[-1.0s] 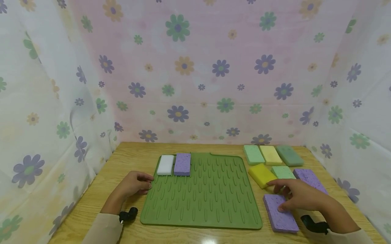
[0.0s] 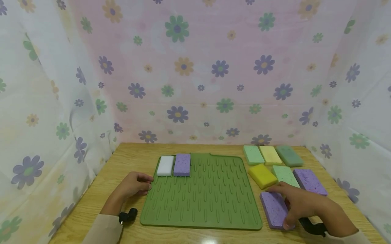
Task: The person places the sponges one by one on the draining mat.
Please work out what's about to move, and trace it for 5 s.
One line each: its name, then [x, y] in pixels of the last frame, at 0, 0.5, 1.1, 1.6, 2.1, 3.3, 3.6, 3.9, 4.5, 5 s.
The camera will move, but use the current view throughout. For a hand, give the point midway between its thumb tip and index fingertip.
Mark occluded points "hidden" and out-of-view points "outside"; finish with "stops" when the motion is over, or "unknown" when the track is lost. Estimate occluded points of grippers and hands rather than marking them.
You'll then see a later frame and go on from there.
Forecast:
light purple sponge: [277, 209] [275, 206] [271, 200] [260, 193] [249, 186] [220, 169] [214, 167] [209, 165] [203, 165] [199, 165]
right hand: [279, 208] [278, 203] [274, 197] [264, 190] [252, 184] [225, 168] [219, 166] [214, 165] [208, 164] [204, 164]

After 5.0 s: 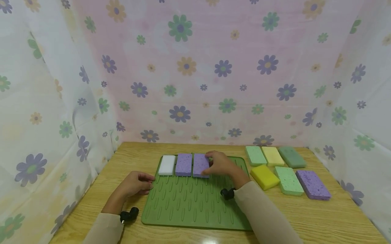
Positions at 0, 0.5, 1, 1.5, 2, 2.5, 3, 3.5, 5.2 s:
right hand: [206, 164] [206, 164] [206, 165] [206, 165] [210, 165] [214, 165] [224, 168] [234, 169] [293, 166]

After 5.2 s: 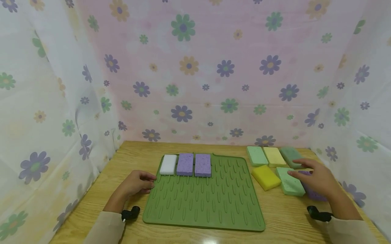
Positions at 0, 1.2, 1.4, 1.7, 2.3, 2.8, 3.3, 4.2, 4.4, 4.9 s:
speckled purple sponge: [313, 188] [314, 186] [314, 186] [314, 186] [314, 185] [314, 184] [315, 182] [304, 177] [297, 175] [286, 172]
right hand: [295, 167] [318, 178] [317, 180] [319, 181] [320, 182] [320, 181] [320, 179] [308, 174] [303, 173] [290, 171]

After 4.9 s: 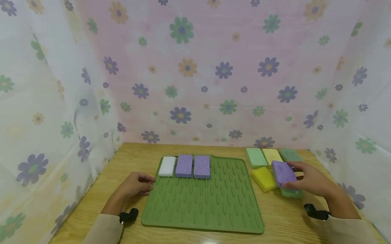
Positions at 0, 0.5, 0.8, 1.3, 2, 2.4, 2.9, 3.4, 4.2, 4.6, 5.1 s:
speckled purple sponge: [285, 174] [276, 170] [271, 168] [261, 167] [247, 166] [240, 166] [231, 164] [225, 163] [222, 166] stops
right hand: [289, 172] [281, 168] [275, 167] [265, 166] [252, 164] [243, 164] [235, 164] [229, 163] [225, 166] stops

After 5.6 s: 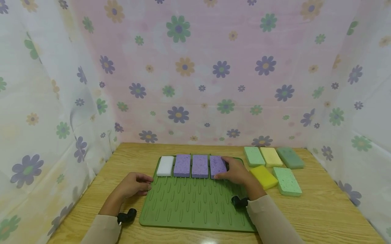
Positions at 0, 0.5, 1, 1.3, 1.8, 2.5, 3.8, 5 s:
right hand: [222, 166] [221, 166] [223, 166] [227, 166] [239, 165] [259, 168] [285, 177] [287, 176]

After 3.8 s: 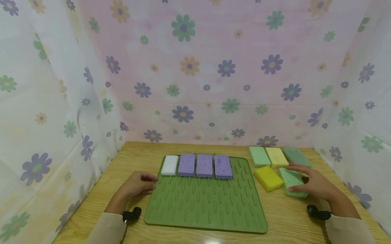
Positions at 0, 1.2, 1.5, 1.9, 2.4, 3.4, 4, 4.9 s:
speckled light green sponge: [293, 182] [294, 180] [293, 178] [293, 176] [285, 174] [266, 169] [257, 168] [247, 167]
right hand: [291, 178] [294, 177] [293, 175] [292, 173] [285, 172] [266, 168] [258, 167] [247, 166]

